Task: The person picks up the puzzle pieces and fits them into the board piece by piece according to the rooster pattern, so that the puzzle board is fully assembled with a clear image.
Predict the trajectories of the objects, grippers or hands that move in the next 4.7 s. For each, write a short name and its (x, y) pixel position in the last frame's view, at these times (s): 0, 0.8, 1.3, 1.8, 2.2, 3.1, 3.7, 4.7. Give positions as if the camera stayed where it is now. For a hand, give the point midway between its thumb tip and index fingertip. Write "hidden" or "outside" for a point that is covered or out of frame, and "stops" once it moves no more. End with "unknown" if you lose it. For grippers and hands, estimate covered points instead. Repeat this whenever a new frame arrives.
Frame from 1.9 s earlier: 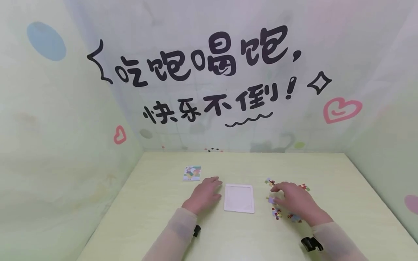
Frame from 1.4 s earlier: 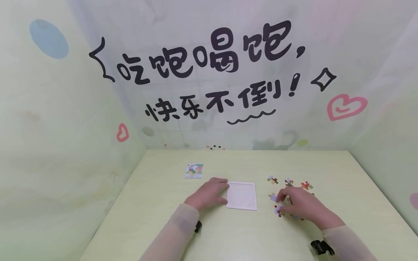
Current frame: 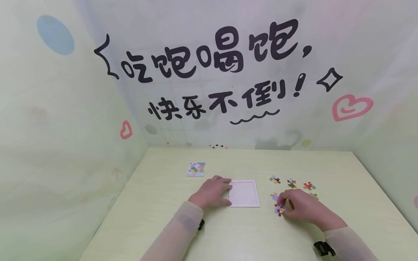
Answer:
lavender puzzle piece with rooster head: (279, 210) (270, 202) (258, 193) (249, 191) (243, 190) (236, 188) stops
right hand: (283, 211) (274, 203) (262, 196) (252, 192) (247, 192) (239, 190) (238, 188) (245, 188)

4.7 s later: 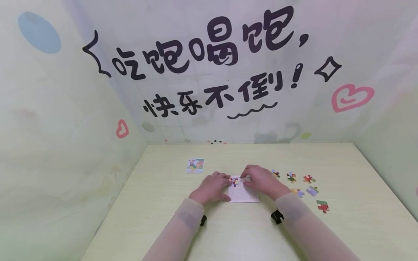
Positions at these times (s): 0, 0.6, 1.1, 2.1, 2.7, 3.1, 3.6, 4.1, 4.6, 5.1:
light blue puzzle piece with red tab: (300, 208) (300, 208) (300, 208) (300, 208) (300, 208) (300, 208) (300, 209) (299, 207) (297, 205) (290, 202)
right hand: (244, 183) (253, 187) (262, 188) (288, 193) (298, 204) (301, 213) (302, 213) (302, 212) (299, 209) (294, 204)

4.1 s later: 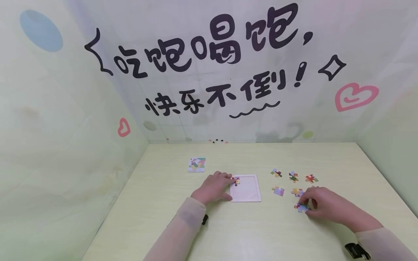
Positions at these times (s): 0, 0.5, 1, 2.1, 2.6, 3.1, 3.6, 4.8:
light blue puzzle piece with red tab: (302, 207) (299, 205) (293, 201) (272, 189) (262, 185) (254, 184) (248, 181) (243, 179)
right hand: (304, 212) (302, 209) (296, 204) (275, 192) (265, 188) (257, 186) (251, 184) (246, 185)

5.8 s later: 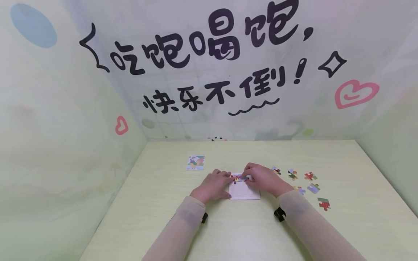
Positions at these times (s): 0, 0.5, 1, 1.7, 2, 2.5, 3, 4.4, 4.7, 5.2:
right hand: (245, 182) (251, 182) (261, 182) (275, 182) (283, 182) (296, 186) (309, 192) (325, 205) (326, 207) (327, 208)

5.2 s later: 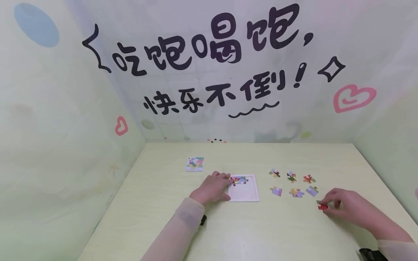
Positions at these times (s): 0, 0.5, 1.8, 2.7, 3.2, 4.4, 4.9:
red and green corner puzzle piece: (323, 206) (321, 207) (304, 196) (286, 190) (278, 187) (257, 180) (252, 180)
right hand: (325, 211) (326, 211) (309, 200) (291, 193) (282, 190) (260, 182) (254, 182)

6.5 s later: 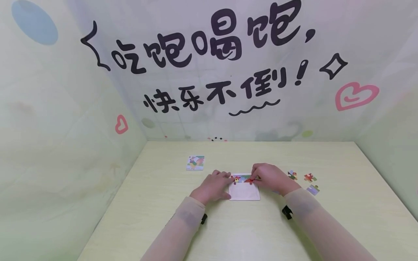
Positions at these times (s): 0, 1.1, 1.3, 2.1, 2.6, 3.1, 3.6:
right hand: (253, 183) (253, 183) (253, 183) (266, 181) (275, 181) (278, 177) (277, 176)

